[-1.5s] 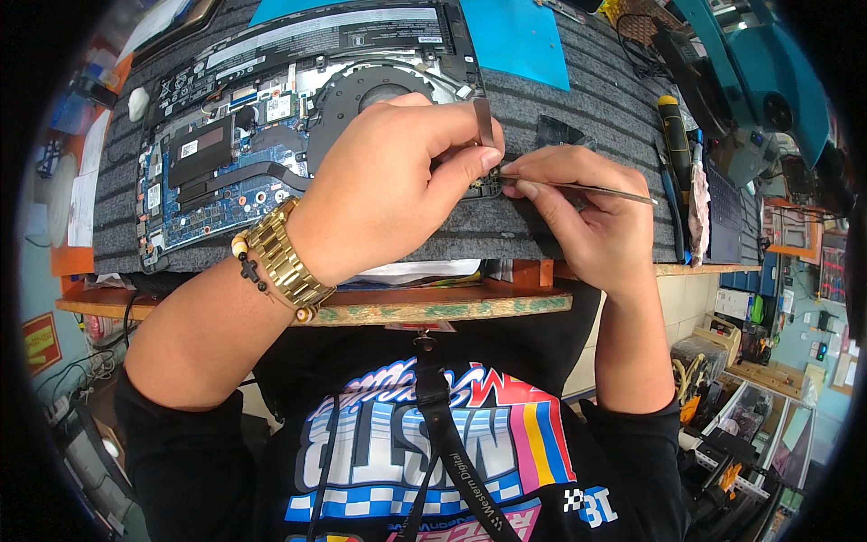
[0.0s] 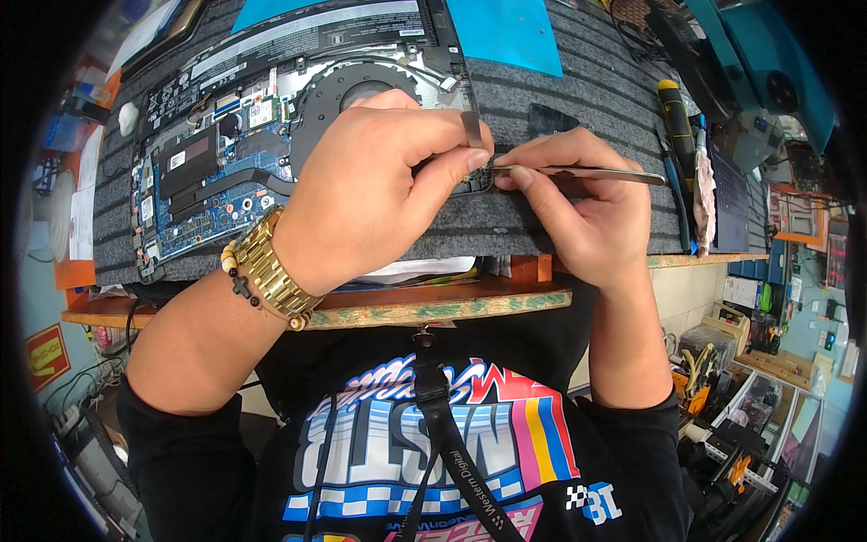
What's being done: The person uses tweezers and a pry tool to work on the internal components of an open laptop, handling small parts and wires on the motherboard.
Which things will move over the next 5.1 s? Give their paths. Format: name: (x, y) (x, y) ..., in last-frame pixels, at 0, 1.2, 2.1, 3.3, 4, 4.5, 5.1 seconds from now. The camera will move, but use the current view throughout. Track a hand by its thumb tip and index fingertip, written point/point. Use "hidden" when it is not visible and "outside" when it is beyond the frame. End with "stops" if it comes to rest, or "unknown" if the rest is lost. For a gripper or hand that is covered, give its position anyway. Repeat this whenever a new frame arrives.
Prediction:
long silver tweezers: (577, 172) (566, 188) (567, 186) (565, 198) (573, 193) stops
right hand: (522, 168)/(515, 166) (511, 179)/(510, 176) (512, 176)/(508, 168) (510, 184)/(512, 176) (516, 179)/(513, 169) (513, 184)/(512, 174) (520, 180)/(517, 171)

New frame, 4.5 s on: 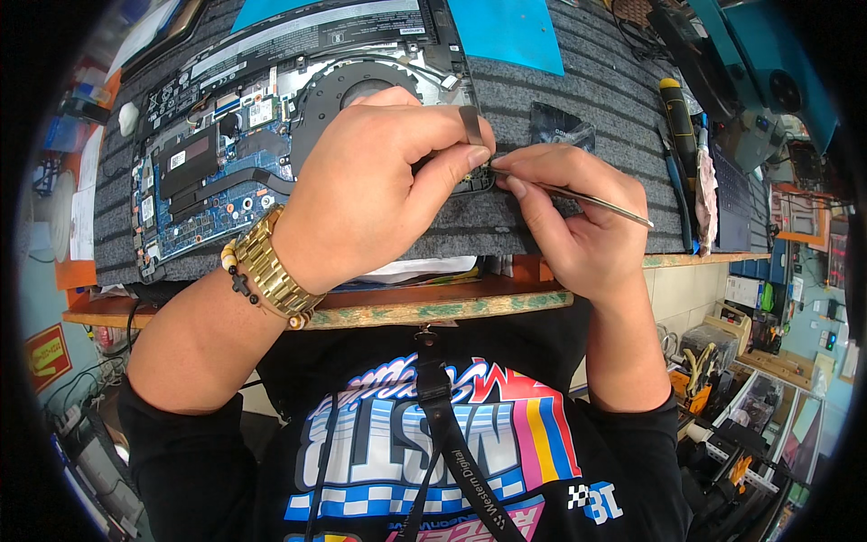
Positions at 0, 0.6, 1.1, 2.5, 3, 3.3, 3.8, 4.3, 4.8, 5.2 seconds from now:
long silver tweezers: (572, 195) (574, 194) (574, 198) (567, 198) (569, 190) (574, 191) (567, 186) (577, 181) (615, 201) (617, 208)
flat metal pry tool: (474, 137) (474, 139) (477, 138) (467, 129) (473, 139) (479, 141) (468, 128) (468, 127) (460, 114) (471, 105)
left hand: (464, 160)/(470, 148) (465, 162)/(468, 154) (465, 161)/(467, 153) (463, 156)/(471, 144) (464, 160)/(472, 148) (465, 159)/(471, 152) (462, 153)/(467, 144) (462, 148)/(466, 140) (461, 141)/(464, 134) (470, 139)/(481, 146)
right hand: (515, 183)/(514, 173) (521, 179)/(518, 170) (518, 184)/(518, 175) (510, 184)/(513, 176) (512, 178)/(515, 175) (513, 179)/(514, 176) (514, 179)/(513, 173) (517, 176)/(514, 166) (576, 198)/(581, 179) (588, 209)/(597, 183)

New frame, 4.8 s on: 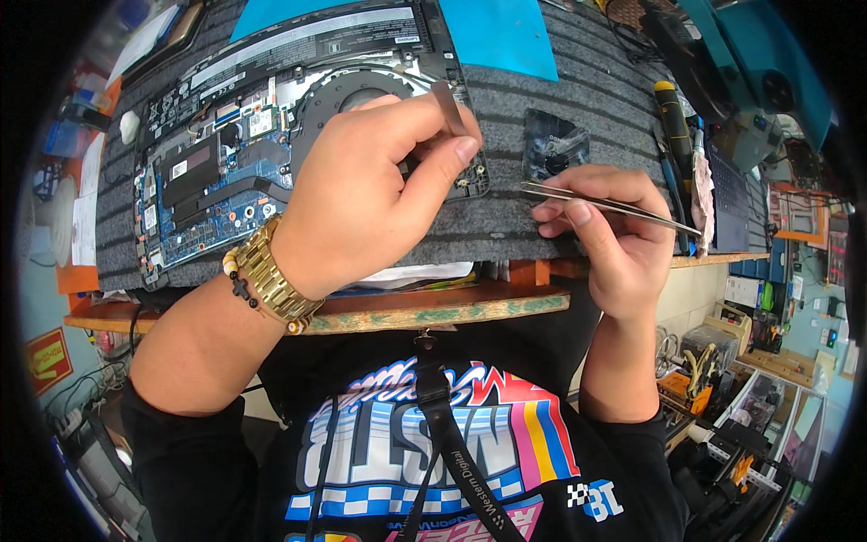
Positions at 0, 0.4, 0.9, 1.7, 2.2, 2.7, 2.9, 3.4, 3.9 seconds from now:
long silver tweezers: (610, 206) (611, 212) (596, 251) (576, 245) (494, 207) (481, 176) (461, 165) (409, 103) (434, 134)
flat metal pry tool: (455, 122) (465, 114) (470, 183) (457, 174) (451, 164) (464, 181) (458, 193) (371, 127) (387, 155)
left hand: (457, 149)/(460, 142) (464, 148)/(476, 154) (474, 230)/(489, 216) (499, 230)/(486, 225) (514, 211)/(508, 199) (487, 222)/(476, 214) (498, 219)/(483, 219) (479, 181)/(469, 194) (476, 178)/(467, 188)
right hand: (571, 204)/(576, 185) (582, 214)/(591, 188) (551, 250)/(569, 233) (562, 265)/(550, 233) (494, 254)/(449, 277) (496, 262)/(486, 269) (508, 257)/(505, 267) (547, 264)/(550, 275) (532, 296)/(541, 313)

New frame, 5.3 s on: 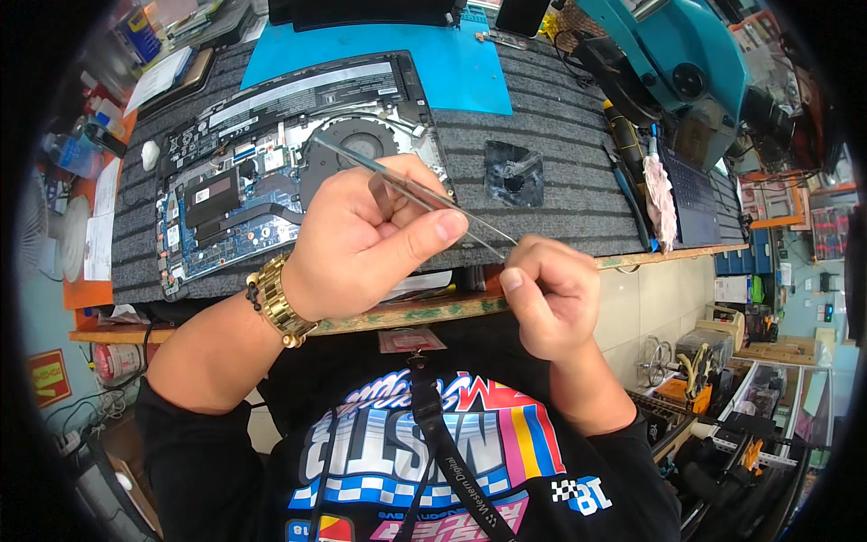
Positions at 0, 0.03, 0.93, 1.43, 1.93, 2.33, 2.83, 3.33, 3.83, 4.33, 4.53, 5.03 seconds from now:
long silver tweezers: (417, 190) (418, 190) (432, 211) (413, 186) (416, 199) (425, 208) (422, 184) (417, 179) (419, 192) (407, 166) (414, 169) (480, 268)
flat metal pry tool: (385, 203) (385, 202) (406, 216) (382, 192) (395, 209) (407, 208) (396, 189) (389, 191) (397, 193) (374, 170) (382, 172) (443, 289)
left hand: (454, 228)/(441, 225) (454, 226)/(441, 225) (461, 239)/(446, 241) (446, 213)/(431, 222) (454, 237)/(437, 244) (459, 238)/(445, 245) (447, 219)/(436, 225) (447, 219)/(428, 229) (454, 229)/(440, 238) (437, 188)/(430, 201) (438, 191)/(427, 206) (462, 304)/(437, 292)
right hand: (503, 271)/(511, 285) (502, 270)/(509, 283) (502, 268)/(511, 271) (518, 289)/(530, 299) (477, 268)/(489, 268) (492, 270)/(501, 272) (511, 274)/(522, 288) (484, 269)/(500, 259) (488, 260)/(499, 261) (512, 276)/(522, 289) (506, 263)/(519, 271) (462, 295)/(471, 282)

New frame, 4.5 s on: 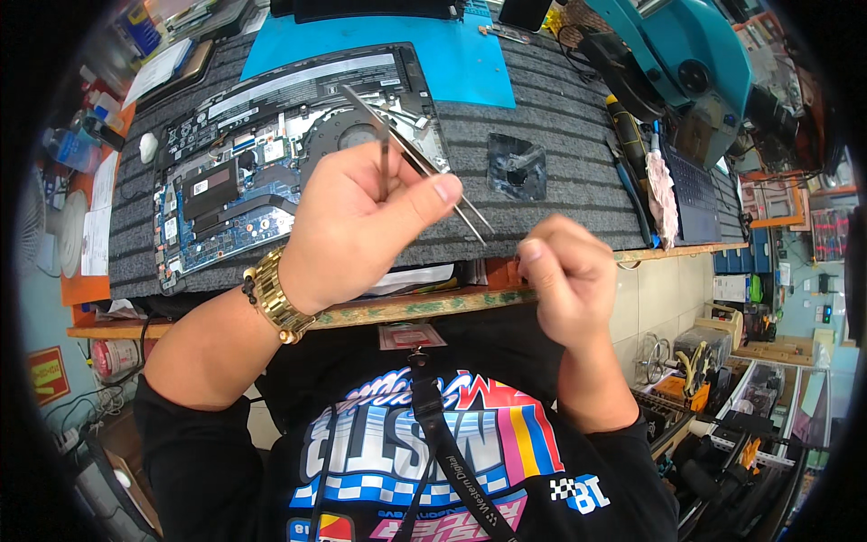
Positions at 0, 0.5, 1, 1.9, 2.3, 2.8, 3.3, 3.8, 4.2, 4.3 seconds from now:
long silver tweezers: (417, 160) (483, 262) (558, 259) (566, 221) (560, 225) (552, 228) (548, 231) (552, 228) (584, 203) (581, 202)
flat metal pry tool: (385, 163) (446, 282) (445, 262) (385, 158) (385, 158) (387, 159) (387, 160) (385, 157) (383, 148) (381, 147)
left hand: (442, 182)/(430, 198) (465, 298)/(439, 285) (463, 262)/(442, 264) (409, 141)/(420, 184) (412, 144)/(418, 186) (417, 146)/(420, 187) (415, 143)/(420, 185) (413, 143)/(417, 186) (409, 136)/(414, 178) (408, 134)/(414, 176)
right hand: (510, 257)/(522, 265) (465, 290)/(474, 276) (513, 286)/(534, 259) (552, 217)/(564, 207) (552, 223)/(553, 209) (546, 230)/(542, 213) (541, 231)/(537, 212) (543, 228)/(542, 208) (583, 207)/(596, 189) (582, 205)/(598, 190)

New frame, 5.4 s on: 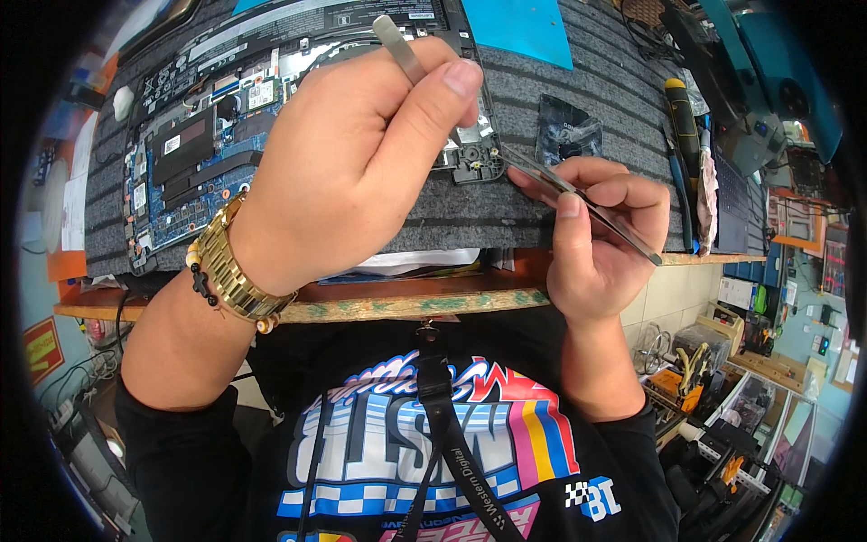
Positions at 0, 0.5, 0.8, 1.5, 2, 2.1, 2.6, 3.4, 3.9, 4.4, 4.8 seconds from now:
long silver tweezers: (580, 202) (572, 199) (572, 199) (584, 163) (587, 161) (588, 162) (583, 164) (583, 153) (584, 151) (583, 157) (590, 156)
flat metal pry tool: (420, 79) (451, 116) (457, 125) (465, 129) (466, 133) (466, 133) (464, 131) (460, 118) (464, 121) (466, 131) (466, 131)
left hand: (462, 82)/(453, 121) (461, 132)/(464, 126) (468, 145)/(478, 132) (466, 155)/(477, 141) (470, 155)/(481, 144) (468, 152)/(482, 143) (467, 149)/(480, 141) (465, 145)/(476, 134) (468, 147)/(476, 139) (465, 149)/(478, 140) (459, 150)/(471, 142)
right hand: (557, 195)/(597, 187) (546, 193)/(586, 186) (546, 194)/(586, 187) (533, 165)/(578, 135) (534, 163)/(578, 129) (534, 163)/(578, 129) (526, 162)/(567, 133) (520, 155)/(549, 132) (525, 154)/(554, 131) (524, 155)/(548, 134) (532, 154)/(553, 136)

